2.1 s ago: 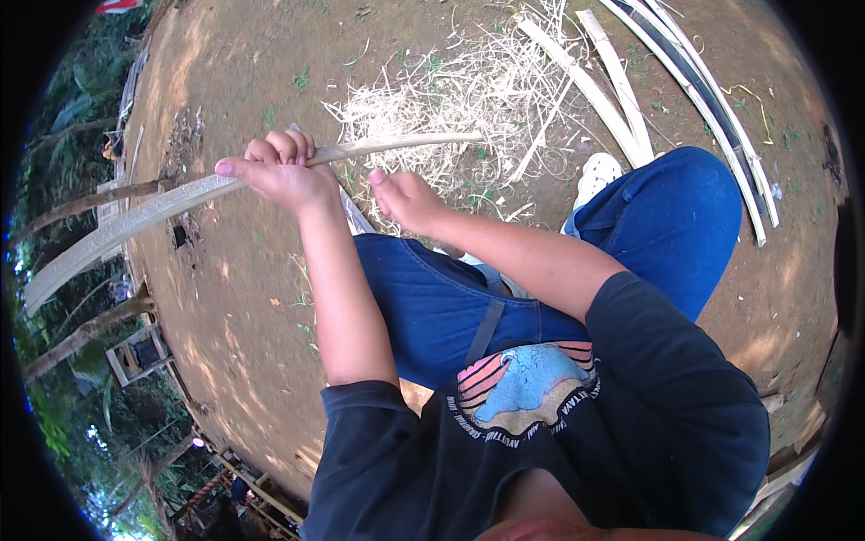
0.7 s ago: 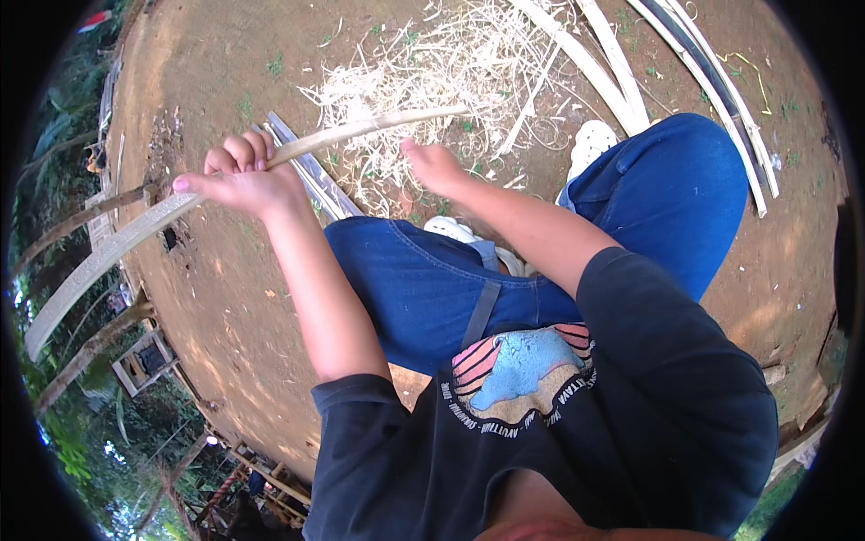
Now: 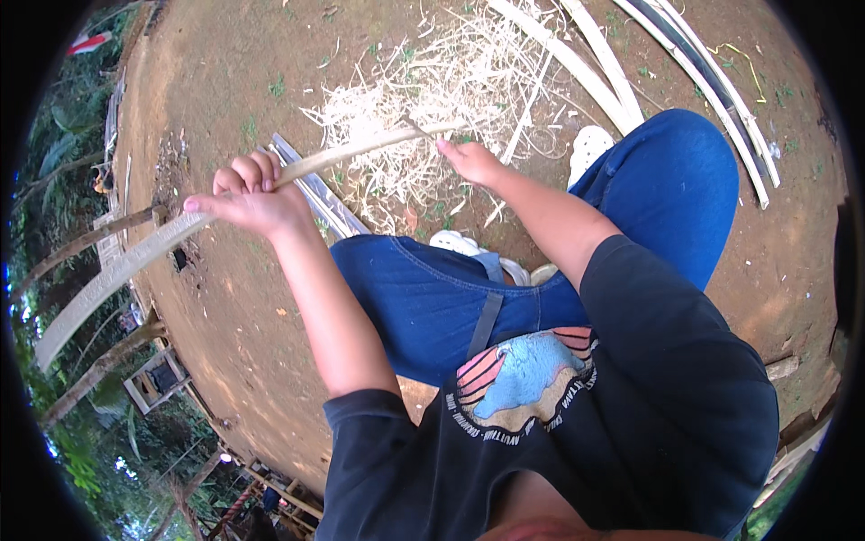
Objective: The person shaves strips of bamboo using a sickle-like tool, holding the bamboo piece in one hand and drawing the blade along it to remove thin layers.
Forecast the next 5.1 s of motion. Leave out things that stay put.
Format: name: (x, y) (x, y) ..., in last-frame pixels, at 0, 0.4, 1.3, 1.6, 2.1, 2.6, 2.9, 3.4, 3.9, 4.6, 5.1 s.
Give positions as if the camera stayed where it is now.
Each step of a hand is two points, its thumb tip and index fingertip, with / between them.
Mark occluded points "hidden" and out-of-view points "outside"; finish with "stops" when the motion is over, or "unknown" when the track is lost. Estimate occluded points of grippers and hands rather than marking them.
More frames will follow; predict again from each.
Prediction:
long pale bamboo strip: (289, 172) (311, 169) (195, 345) (190, 326) (215, 340) (225, 323) (181, 331) (246, 197) (293, 174) (293, 157) (256, 185)
curved sickle with wooden handle: (432, 138) (421, 145) (362, 158) (321, 202) (374, 155) (436, 124) (389, 118) (388, 160) (412, 153) (358, 170) (345, 172)
left hand: (182, 222)/(239, 203) (203, 239)/(261, 182) (163, 540)/(153, 476) (162, 523)/(150, 455) outside/(167, 519) outside outside/(158, 496) (217, 224)/(271, 188) (203, 230)/(254, 194) (191, 206)/(249, 174) (154, 253)/(206, 222)
right hand: (437, 148)/(455, 178) (424, 147)/(444, 182) (364, 155)/(403, 184) (330, 202)/(373, 222) (381, 159)/(419, 183) (435, 126)/(461, 163) (395, 128)/(414, 168) (397, 165)/(424, 202) (416, 159)/(440, 192) (367, 171)/(392, 206) (350, 175)/(386, 210)

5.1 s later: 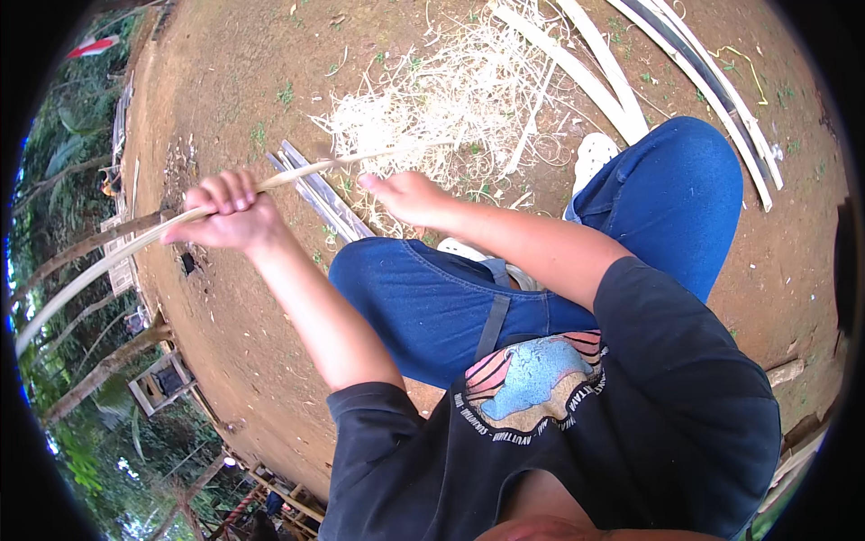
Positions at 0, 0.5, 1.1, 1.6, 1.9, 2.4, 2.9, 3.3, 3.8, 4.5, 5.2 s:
long pale bamboo strip: (268, 184) (192, 291) (206, 331) (207, 315) (227, 312) (260, 251) (312, 193) (294, 213) (292, 203) stops
curved sickle with wooden handle: (355, 174) (310, 220) (381, 170) (386, 150) (418, 138) (455, 99) (347, 199) (347, 209) (365, 189) (391, 181) (381, 186)
left hand: (163, 248)/(217, 218) (121, 458)/(137, 396) (137, 528)/(145, 479) (140, 518)/(145, 481) outside/(164, 534) (166, 328)/(221, 289) (225, 217)/(270, 207) (223, 243)/(267, 221) (223, 233)/(259, 188) (229, 231)/(270, 200) (223, 230)/(266, 194)
right hand: (361, 178)/(395, 213) (330, 221)/(364, 239) (384, 164)/(422, 193) (395, 169)/(425, 202) (426, 138)/(448, 168) (457, 108)/(455, 150) (356, 209)/(386, 238) (354, 216)/(386, 242) (372, 200)/(404, 233) (395, 181)/(427, 206) (389, 186)/(418, 216)

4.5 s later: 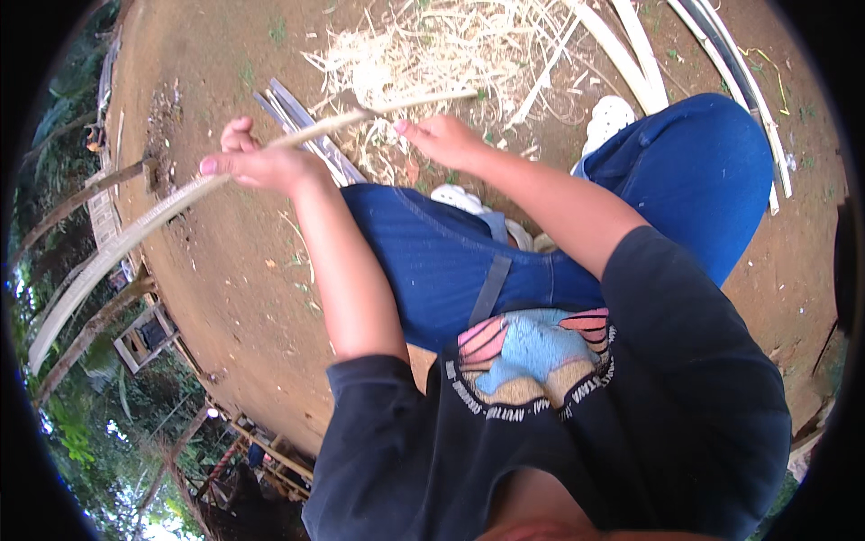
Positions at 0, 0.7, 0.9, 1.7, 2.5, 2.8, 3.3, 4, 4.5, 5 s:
long pale bamboo strip: (280, 143) (280, 138) (279, 135) (209, 193) (219, 236) (321, 127) (311, 124) (274, 75) stops
curved sickle with wooden handle: (388, 120) (376, 126) (396, 106) (301, 146) (465, 56) (403, 116) (451, 99) (436, 93) (395, 86) (429, 87)
left hand: (199, 175)/(248, 140) (193, 176)/(245, 132) (192, 179)/(244, 137) (120, 365)/(156, 283) (131, 396)/(167, 335) (209, 175)/(261, 148) (193, 170)/(252, 142) (175, 83)/(216, 72) stops
right hand: (392, 120)/(426, 150) (384, 126)/(415, 161) (402, 126)/(430, 162) (315, 157)/(359, 177) (463, 56)/(471, 98) (408, 125)/(430, 165) (443, 108)/(464, 144) (434, 96)/(440, 129) (404, 88)/(419, 126) (419, 91)/(433, 129)

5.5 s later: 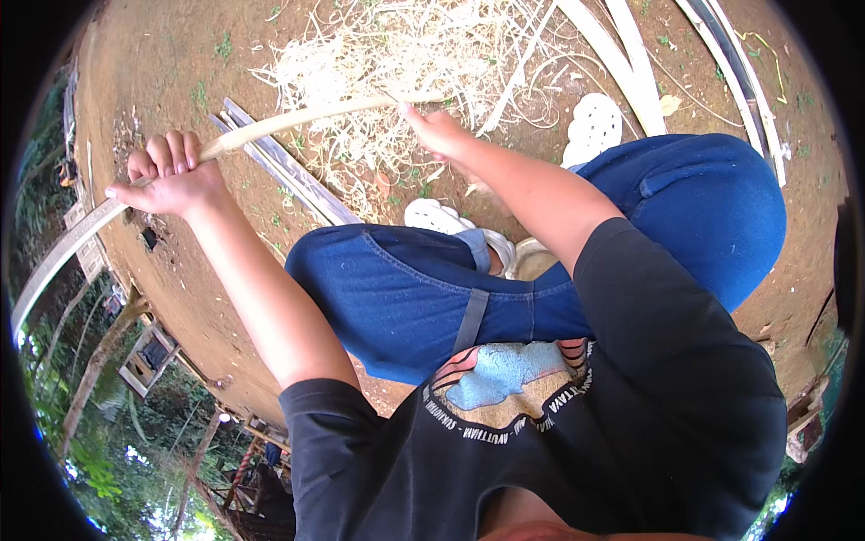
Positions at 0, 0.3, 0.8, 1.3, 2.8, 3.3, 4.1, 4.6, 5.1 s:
long pale bamboo strip: (214, 149) (211, 151) (212, 151) (131, 286) (192, 385) (145, 332) (239, 290) (222, 215) (219, 197)
curved sickle with wooden handle: (399, 103) (369, 116) (414, 110) (253, 150) (380, 67) outside (433, 113) (301, 183) (325, 157)
left hand: (103, 210)/(153, 188) (97, 204)/(147, 180) (104, 195)/(149, 176) (87, 438)/(106, 401) outside/(202, 539) outside (163, 363)/(197, 322) (135, 282)/(174, 242) (137, 260)/(169, 231)
right hand: (393, 115)/(416, 153) (382, 115)/(400, 157) (412, 112)/(432, 143) (275, 158)/(331, 180) (396, 82)/(467, 108) outside/(502, 43) (392, 129)/(451, 150) (313, 182)/(359, 212) (336, 166)/(377, 191)

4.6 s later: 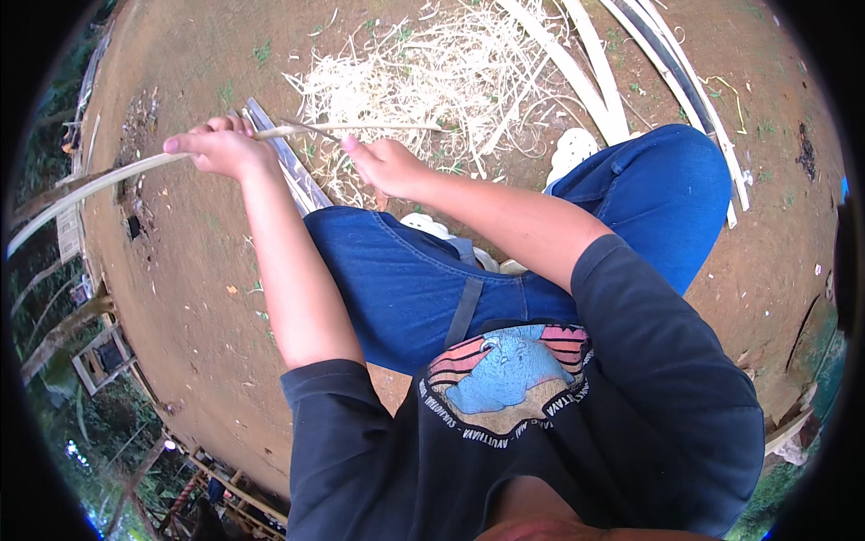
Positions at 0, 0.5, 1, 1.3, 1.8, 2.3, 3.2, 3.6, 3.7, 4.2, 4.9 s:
long pale bamboo strip: (264, 134) (253, 136) (258, 111) (270, 139) (268, 143) (277, 134) (275, 134) (282, 128) (278, 132) (289, 126) (281, 130)
curved sickle with wooden handle: (335, 138) (350, 140) (368, 129) (436, 133) (486, 106) (495, 64) (459, 41) (479, 99) (473, 100) (473, 92) (485, 79)
left hand: (159, 154)/(207, 144) (157, 157)/(197, 147) (159, 123)/(203, 117) (162, 173)/(212, 152) (199, 154)/(246, 144) (209, 130)/(256, 121) (195, 136)/(247, 122) (189, 138)/(243, 123) (186, 144)/(242, 123) (181, 138)/(240, 125) (183, 151)/(245, 123)
right hand: (348, 137)/(375, 180) (359, 146)/(386, 181) (375, 135)/(393, 179) (439, 133)/(451, 172) (468, 107)/(467, 112) (492, 75)/(481, 61) (456, 53)/(468, 40) (414, 57)/(432, 51) (414, 51)/(429, 51) (413, 36)/(423, 35) (432, 29)/(442, 28)

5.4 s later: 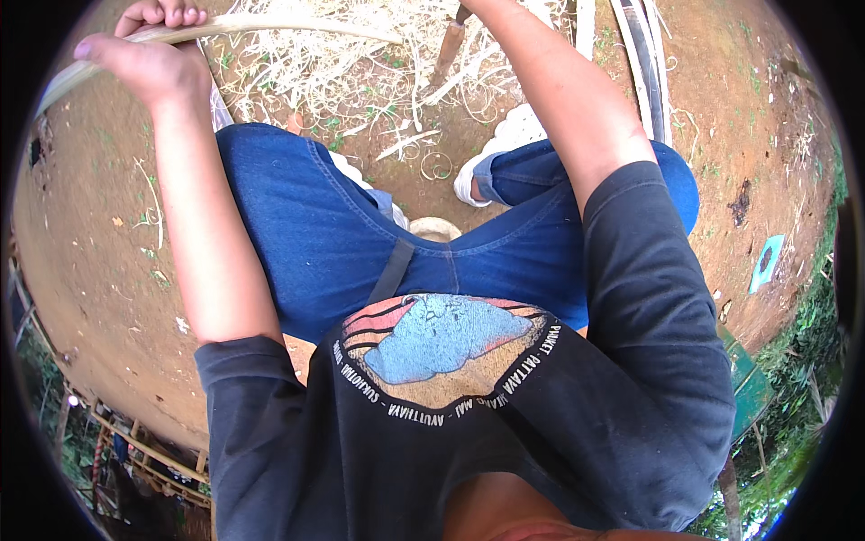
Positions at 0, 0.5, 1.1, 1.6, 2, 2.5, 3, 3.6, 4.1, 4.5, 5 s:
long pale bamboo strip: (216, 27) (217, 29) (210, 30) (173, 45) (126, 31) hidden hidden hidden outside hidden hidden
curved sickle with wooden handle: (458, 23) (458, 17) (441, 45) (459, 7) outside outside hidden hidden outside hidden hidden
right hand: outside outside outside (437, 21)/(447, 10) outside outside unknown

